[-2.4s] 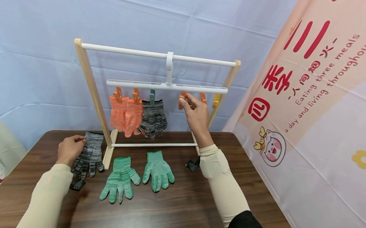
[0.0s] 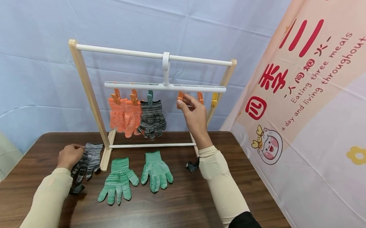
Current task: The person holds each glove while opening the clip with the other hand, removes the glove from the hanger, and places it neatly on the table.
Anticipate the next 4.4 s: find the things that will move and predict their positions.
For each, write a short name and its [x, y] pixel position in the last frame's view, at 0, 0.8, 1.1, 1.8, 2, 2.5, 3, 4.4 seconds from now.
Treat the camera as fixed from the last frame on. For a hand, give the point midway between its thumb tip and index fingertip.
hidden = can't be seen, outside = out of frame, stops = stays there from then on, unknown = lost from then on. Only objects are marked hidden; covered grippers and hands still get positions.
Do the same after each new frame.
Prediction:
left hand: [88, 147] [87, 143] [97, 137] [129, 122] [134, 118] [142, 115] [146, 113] [149, 112]
right hand: [184, 97] [185, 99] [185, 101] [184, 104] [182, 107] [174, 106] [164, 102] [154, 95]

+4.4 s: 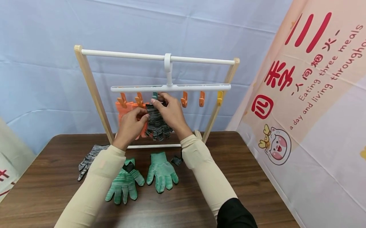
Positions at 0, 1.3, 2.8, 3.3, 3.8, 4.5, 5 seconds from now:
grey striped glove: [157, 124] [150, 129] [109, 140] [91, 148] [76, 152] [64, 161] [61, 165]
left hand: [154, 114] [150, 116] [106, 125] [86, 130] [74, 136] [63, 144] [61, 148]

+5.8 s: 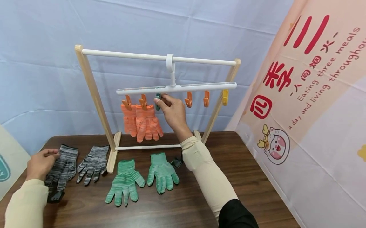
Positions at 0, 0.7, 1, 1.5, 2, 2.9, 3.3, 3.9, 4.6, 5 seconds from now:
left hand: [63, 152] [62, 156] [61, 156] [60, 157] [67, 146] [130, 116] [136, 114] [141, 114] stops
right hand: [160, 97] [161, 97] [160, 97] [160, 97] [159, 97] [159, 99] [158, 101] [161, 110] [152, 110] [151, 111]

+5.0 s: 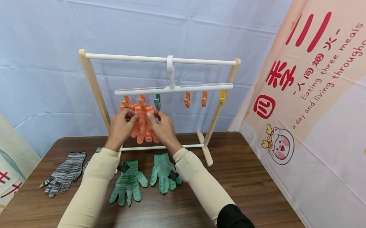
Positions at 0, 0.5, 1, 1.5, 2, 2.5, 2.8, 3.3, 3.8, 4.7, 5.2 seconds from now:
orange glove: [144, 124] [144, 125] [143, 126] [141, 126] [136, 132] [121, 144] [112, 154] [102, 168] [95, 180] [90, 203] [91, 209]
left hand: [141, 115] [142, 115] [142, 115] [142, 115] [137, 119] [121, 128] [113, 138] [104, 150] [97, 161] [96, 177] [96, 185]
right hand: [153, 112] [149, 104] [144, 98] stops

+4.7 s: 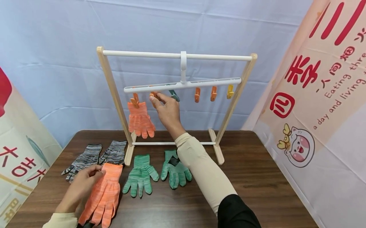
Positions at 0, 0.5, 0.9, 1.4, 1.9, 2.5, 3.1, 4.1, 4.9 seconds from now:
orange glove: [105, 193] [106, 198] [107, 200] stops
orange glove: [140, 120] [140, 120] [140, 120] [140, 120] [140, 120] [140, 120] [140, 120] [138, 120] [140, 128]
left hand: [111, 169] [111, 176] [111, 181] [112, 170] [121, 133] [132, 116] [136, 112] [137, 111] [137, 115]
right hand: [156, 95] [155, 95] [154, 95] [156, 96] [155, 98] [156, 102] [152, 108] [144, 99] [136, 98]

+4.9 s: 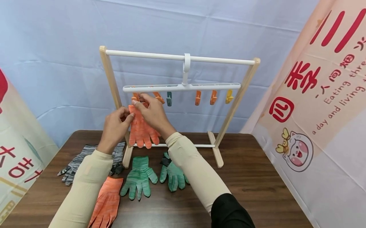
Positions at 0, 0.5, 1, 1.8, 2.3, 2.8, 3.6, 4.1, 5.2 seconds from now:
orange glove: [141, 128] [141, 129] [140, 132] [131, 143] [109, 155] [91, 169] [75, 188] [74, 195] [73, 198]
left hand: [138, 115] [137, 116] [137, 119] [128, 128] [111, 136] [94, 148] [83, 166] [82, 171] [80, 176]

